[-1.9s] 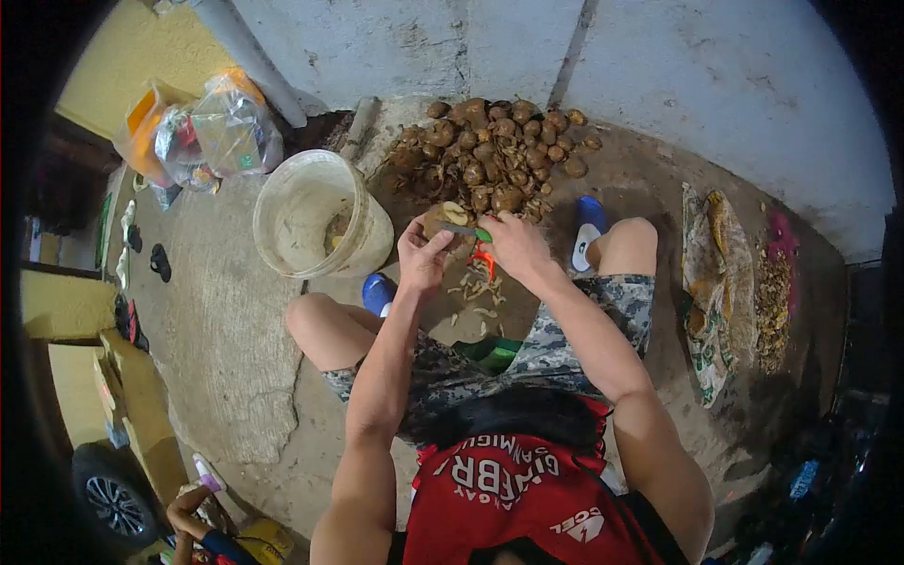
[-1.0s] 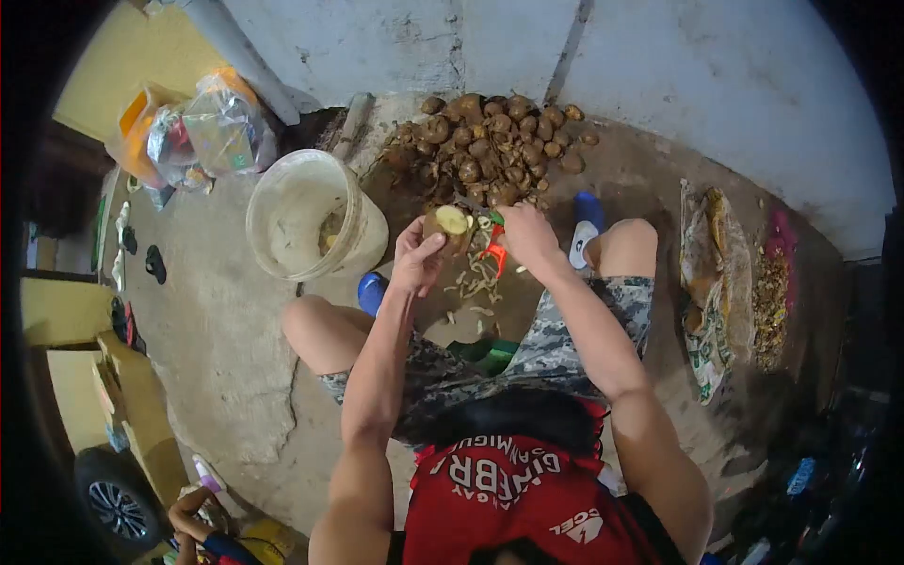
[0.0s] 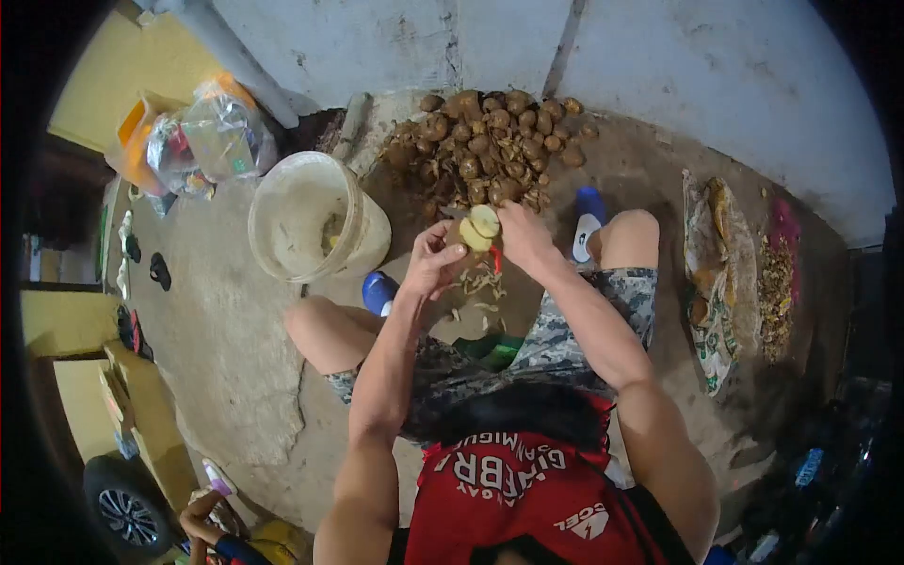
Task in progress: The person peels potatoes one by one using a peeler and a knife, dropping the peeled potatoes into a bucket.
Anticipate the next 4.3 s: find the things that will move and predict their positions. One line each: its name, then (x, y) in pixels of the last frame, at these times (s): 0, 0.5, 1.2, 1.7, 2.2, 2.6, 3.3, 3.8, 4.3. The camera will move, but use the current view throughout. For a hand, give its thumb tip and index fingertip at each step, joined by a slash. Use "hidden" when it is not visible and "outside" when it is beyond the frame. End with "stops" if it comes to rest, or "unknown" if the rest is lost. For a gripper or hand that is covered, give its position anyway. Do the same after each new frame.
potato: (469, 234) (447, 221) (446, 223) (446, 228) (438, 220) (441, 219) (433, 218) (449, 225) (453, 233)
green-handled knife: (496, 226) (488, 212) (470, 227) (476, 223) (490, 213) (483, 218) (508, 205) (537, 172) (516, 176)
orange peeler: (496, 254) (491, 245) (476, 255) (483, 254) (492, 249) (482, 249) (495, 236) (502, 203) (490, 210)
left hand: (465, 247)/(468, 224) (447, 236)/(440, 209) (458, 240)/(438, 215) (457, 246)/(438, 220) (449, 238)/(427, 207) (445, 238)/(431, 205) (434, 224)/(421, 197) (453, 239)/(446, 208) (468, 253)/(455, 221)
right hand: (504, 225)/(499, 220) (493, 233)/(494, 212) (485, 243)/(478, 220) (495, 235)/(491, 225) (497, 240)/(504, 218) (484, 240)/(489, 214) (492, 234)/(504, 200) (492, 208)/(507, 182) (482, 217)/(495, 183)

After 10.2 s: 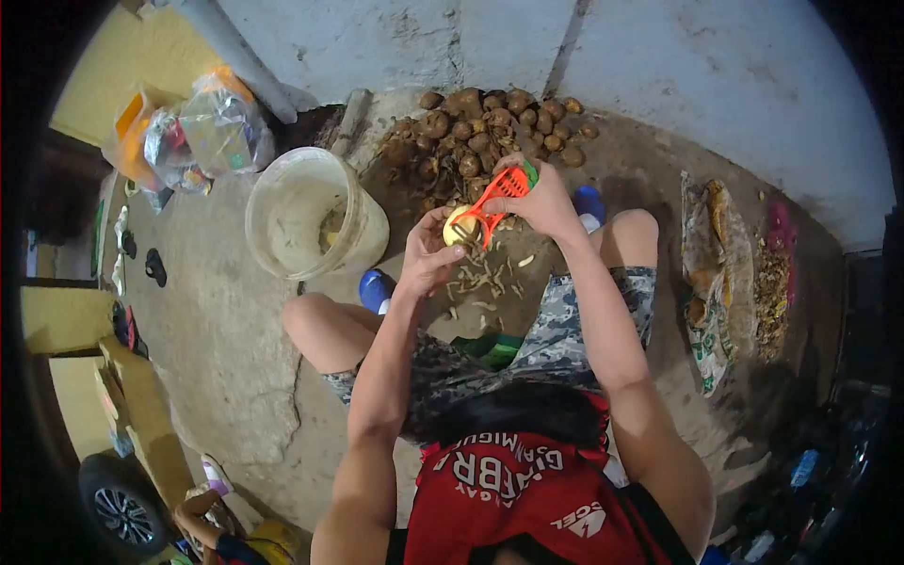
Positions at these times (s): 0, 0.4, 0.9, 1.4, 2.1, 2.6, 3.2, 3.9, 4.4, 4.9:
potato: (462, 227) (457, 226) (460, 234) (457, 226) (449, 220) (446, 221) (457, 228) (446, 219) (446, 224) (451, 225)
green-handled knife: (527, 165) (552, 152) (548, 153) (539, 159) (471, 220) (547, 162) (527, 170) (506, 196) (486, 216) (524, 174)
orange peeler: (496, 201) (510, 187) (512, 187) (504, 196) (477, 249) (512, 196) (496, 205) (495, 223) (473, 260) (491, 210)
left hand: (463, 245)/(457, 210) (457, 249)/(453, 203) (446, 259)/(462, 214) (453, 249)/(458, 208) (453, 245)/(439, 199) (451, 244)/(436, 200) (462, 254)/(451, 209) (437, 241)/(441, 200) (429, 244)/(447, 208) (462, 252)/(448, 203)
right hand: (487, 208)/(500, 175) (500, 191)/(516, 166) (504, 190)/(518, 166) (494, 203)/(506, 172) (482, 245)/(480, 214) (503, 200)/(515, 175) (492, 207)/(505, 180) (497, 228)/(497, 194) (474, 262)/(477, 224) (483, 217)/(494, 185)

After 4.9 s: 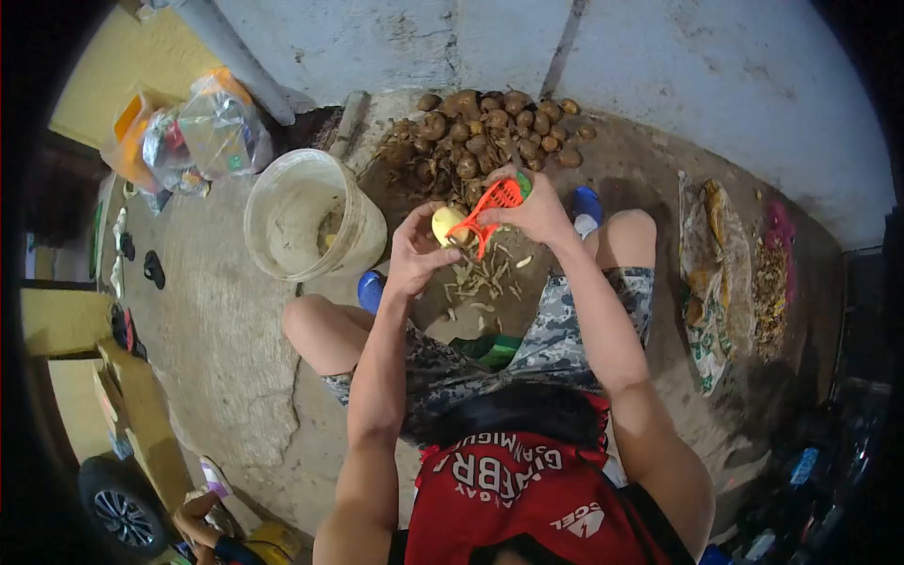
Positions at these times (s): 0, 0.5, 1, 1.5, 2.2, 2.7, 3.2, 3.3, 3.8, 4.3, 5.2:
green-handled knife: (521, 175) (537, 164) (535, 162) (538, 162) (540, 161) (532, 166) (533, 162) (543, 160) (538, 158) (545, 158) (530, 164)
orange peeler: (489, 210) (507, 192) (498, 197) (505, 187) (507, 186) (496, 197) (499, 192) (510, 188) (504, 194) (506, 193) (495, 199)
left hand: (460, 253)/(446, 204) (454, 252)/(444, 209) (447, 241)/(439, 208) (441, 236)/(438, 207) (443, 242)/(449, 210) (447, 236)/(449, 204) (442, 244)/(451, 208) (432, 249)/(449, 210) (440, 248)/(454, 208) (443, 239)/(445, 205) (447, 237)/(439, 212)
right hand: (481, 218)/(491, 186) (500, 201)/(515, 175) (490, 201)/(504, 175) (495, 195)/(509, 173) (500, 194)/(515, 171) (483, 205)/(498, 177) (490, 196)/(503, 173) (499, 193)/(512, 170) (495, 199)/(507, 173) (498, 196)/(512, 166) (485, 206)/(499, 174)

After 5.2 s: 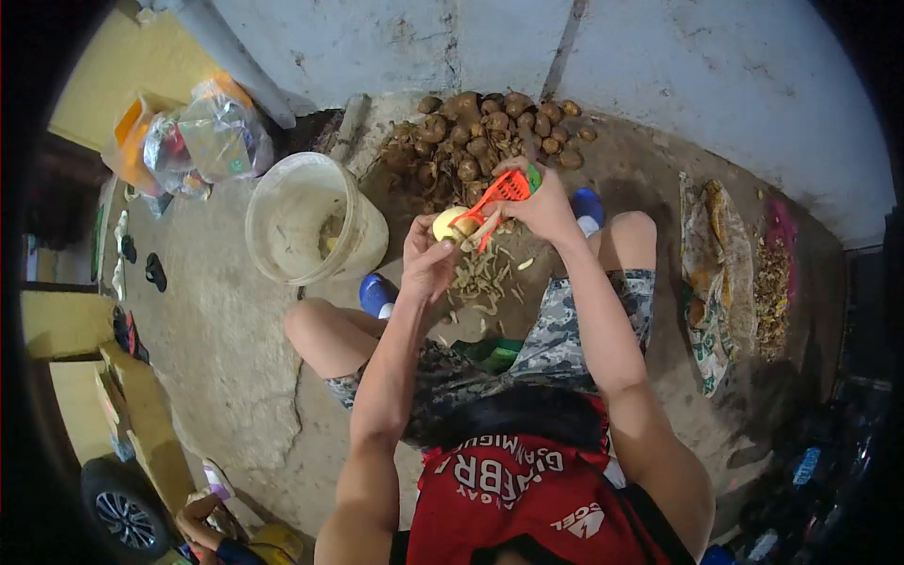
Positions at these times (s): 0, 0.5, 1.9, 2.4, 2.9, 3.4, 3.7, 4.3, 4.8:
potato: (453, 226) (457, 226) (453, 246) (448, 254) (409, 209) (430, 232) (446, 234) (454, 239) (453, 236)
green-handled knife: (531, 167) (540, 161) (510, 178) (532, 167) (527, 171) (526, 173) (510, 185) (514, 180) (535, 164)
orange peeler: (496, 202) (505, 190) (478, 216) (503, 196) (498, 205) (495, 203) (476, 212) (481, 212) (501, 192)
left hand: (449, 241)/(441, 216) (443, 241)/(446, 221) (440, 226)/(442, 230) (436, 234)/(443, 232) (381, 209)/(413, 211) (410, 208)/(425, 220) (422, 213)/(438, 224) (429, 213)/(439, 222) (436, 217)/(446, 221)
right hand: (486, 209)/(500, 177) (495, 198)/(511, 171) (470, 222)/(480, 184) (489, 203)/(503, 175) (489, 211)/(503, 183) (484, 210)/(498, 185) (470, 214)/(484, 182) (475, 218)/(489, 187) (494, 194)/(513, 169)

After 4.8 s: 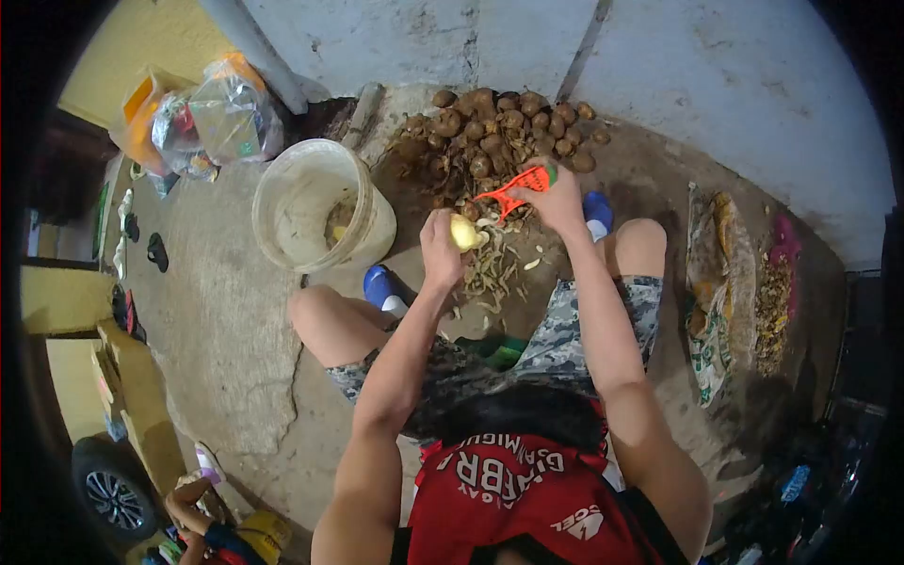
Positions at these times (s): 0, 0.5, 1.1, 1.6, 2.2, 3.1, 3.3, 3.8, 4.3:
potato: (462, 232) (450, 233) (330, 234) stops
green-handled knife: (551, 165) (561, 160) (562, 148) (582, 148) (565, 150) (491, 207) (510, 202) (491, 213) (515, 205)
orange peeler: (516, 191) (524, 185) (545, 178) (569, 171) (556, 174) (492, 230) (511, 234) (497, 242) (512, 235)
potato: hidden hidden hidden (432, 209) (438, 210) (462, 210) (438, 215) (463, 216) (458, 213)
left hand: (450, 212)/(459, 217) (432, 212)/(453, 223) (417, 209)/(403, 199) (439, 212)/(425, 210) (449, 207)/(438, 210) (470, 218)/(452, 200) (447, 209)/(437, 197) (466, 218)/(461, 203) (433, 211)/(452, 191)
right hand: (509, 193)/(529, 169) (519, 186)/(538, 161) (549, 176)/(564, 144) (569, 168)/(577, 146) (555, 172)/(560, 149) (502, 225)/(499, 199) (512, 228)/(514, 203) (499, 235)/(500, 208) (514, 231)/(520, 201)

